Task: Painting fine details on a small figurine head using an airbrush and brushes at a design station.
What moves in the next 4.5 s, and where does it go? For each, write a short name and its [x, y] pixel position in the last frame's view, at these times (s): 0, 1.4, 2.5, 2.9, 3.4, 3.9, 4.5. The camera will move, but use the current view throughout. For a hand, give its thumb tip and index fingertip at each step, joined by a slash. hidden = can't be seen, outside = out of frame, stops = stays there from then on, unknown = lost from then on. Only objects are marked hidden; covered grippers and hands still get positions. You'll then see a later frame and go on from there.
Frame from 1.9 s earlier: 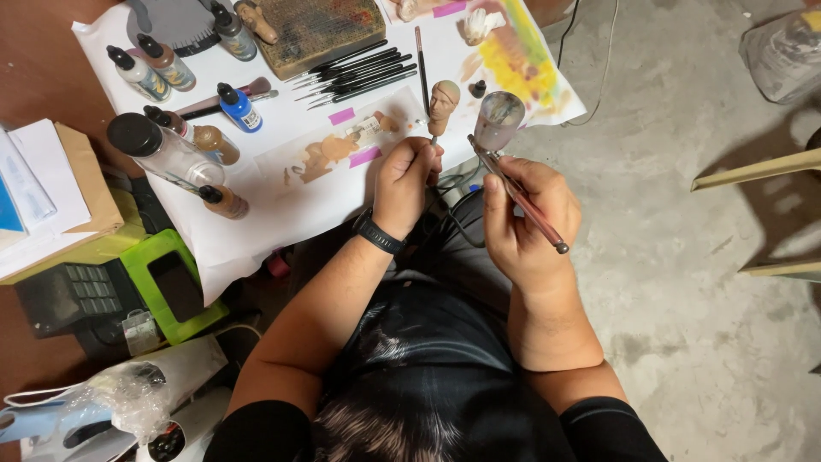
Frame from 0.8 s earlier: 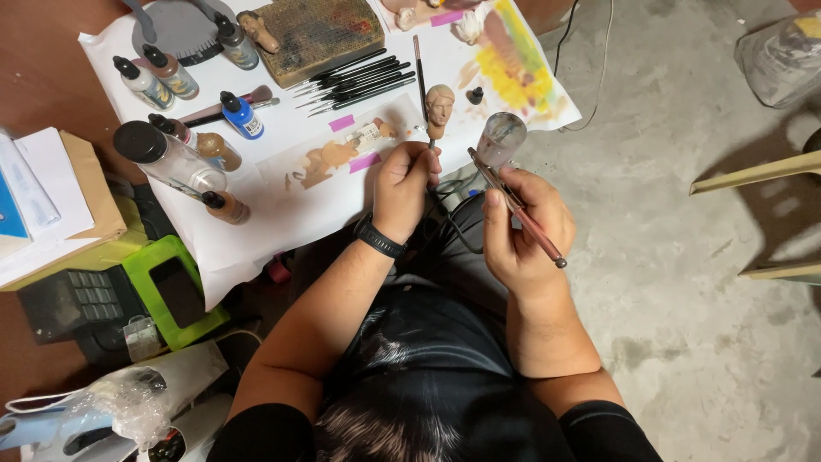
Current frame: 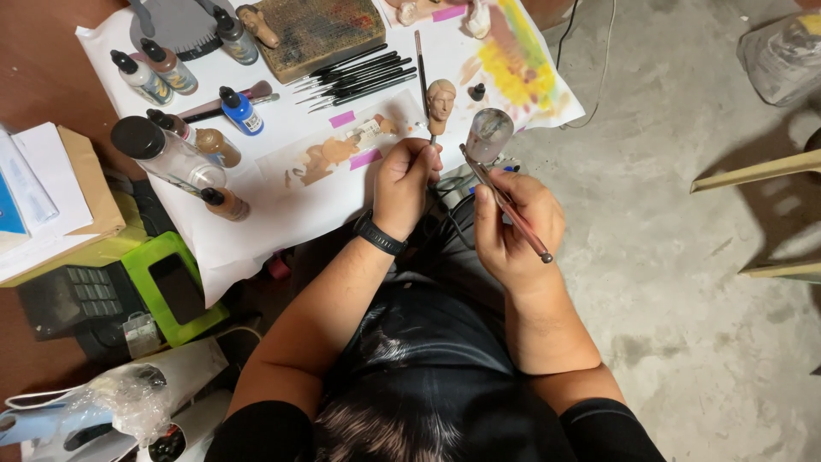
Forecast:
red-handled airbrush with paint cup: [500, 195] [505, 191] [546, 203] [555, 208] [545, 212] [544, 210] [536, 210]
left hand: [431, 146]/[437, 154] [429, 147]/[433, 156] [428, 138]/[437, 140] [441, 142]/[451, 154] [451, 149]/[462, 156] stops
right hand: [485, 184]/[495, 175] [487, 178]/[497, 168] [534, 189]/[548, 168] [540, 198]/[552, 180] [526, 202]/[540, 188] [526, 199]/[542, 186] [519, 200]/[534, 188]

